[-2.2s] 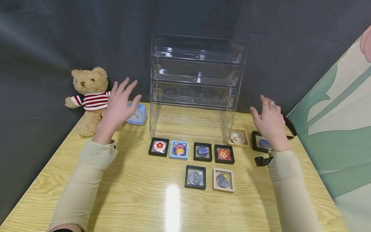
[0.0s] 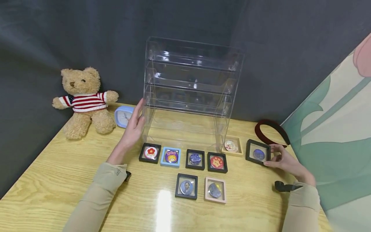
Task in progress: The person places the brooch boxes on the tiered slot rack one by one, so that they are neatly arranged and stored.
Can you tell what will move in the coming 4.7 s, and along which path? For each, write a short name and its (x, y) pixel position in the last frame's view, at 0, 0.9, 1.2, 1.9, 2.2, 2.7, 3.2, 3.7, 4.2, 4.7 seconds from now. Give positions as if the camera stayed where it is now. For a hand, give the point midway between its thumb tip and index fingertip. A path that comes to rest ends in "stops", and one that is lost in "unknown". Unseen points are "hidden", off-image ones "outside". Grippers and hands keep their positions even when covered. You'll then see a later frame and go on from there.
black frame box with dark blue brooch: (258, 153) (262, 148) (262, 139) (259, 117) (251, 106) (228, 90) (207, 75) (192, 67) (182, 65) (172, 68)
right hand: (271, 154) (276, 146) (278, 138) (278, 116) (270, 103) (246, 86) (223, 70) (207, 63) (196, 60) (184, 64)

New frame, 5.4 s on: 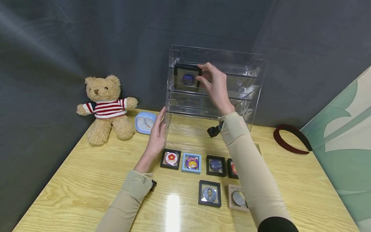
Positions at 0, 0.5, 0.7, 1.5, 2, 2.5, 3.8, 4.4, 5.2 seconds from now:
right hand: (200, 72) (199, 72) (200, 73) (224, 83) (255, 95) (268, 107) (267, 147) (262, 150) (262, 150)

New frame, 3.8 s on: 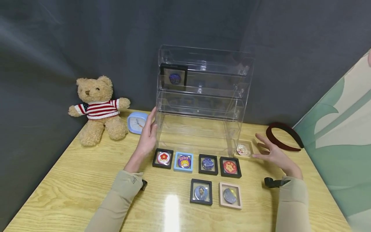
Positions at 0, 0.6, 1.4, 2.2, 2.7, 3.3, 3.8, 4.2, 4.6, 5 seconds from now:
beige frame box with cream brooch: (243, 149) (243, 149) (246, 148) (248, 148) (252, 142) (262, 128) (263, 126) (259, 117) (252, 108) (240, 92)
right hand: (259, 144) (254, 148) (255, 148) (260, 141) (267, 137) (280, 124) (283, 121) (280, 113) (273, 102) (261, 87)

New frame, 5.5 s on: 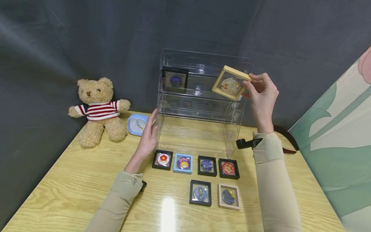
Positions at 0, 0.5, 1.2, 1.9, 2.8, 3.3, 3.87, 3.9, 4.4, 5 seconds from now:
beige frame box with cream brooch: (231, 83) (219, 78) (209, 82) (204, 84) stops
right hand: (249, 79) (235, 73) (224, 75) (220, 76) (222, 77) (233, 80) (248, 100) (249, 101) (250, 132) (245, 153)

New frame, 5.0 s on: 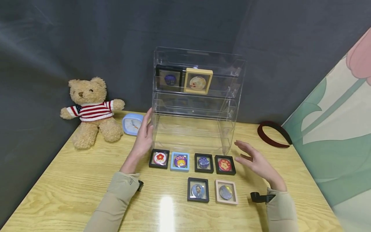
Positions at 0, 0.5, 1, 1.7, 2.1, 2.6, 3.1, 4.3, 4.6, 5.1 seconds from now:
black frame box with red and gold paw brooch: (225, 165) (225, 165) (225, 165) (227, 166) (228, 159) (226, 149) (217, 135) (193, 112) (187, 108) (180, 102)
right hand: (240, 149) (236, 162) (235, 166) (239, 162) (242, 156) (241, 147) (233, 133) (207, 106) (200, 102) (193, 96)

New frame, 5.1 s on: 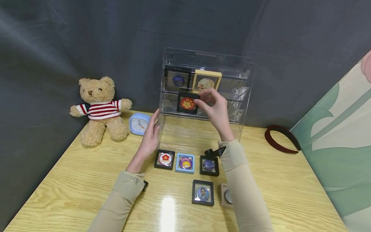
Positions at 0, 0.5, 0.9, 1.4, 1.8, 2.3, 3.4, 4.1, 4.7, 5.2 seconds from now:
black frame box with red and gold paw brooch: (188, 103) (185, 99) (183, 99) (181, 99) (177, 99) (174, 103) stops
right hand: (201, 97) (197, 94) (194, 97) (192, 96) (187, 97) (185, 101) (194, 93) (227, 101) (242, 121) (245, 145)

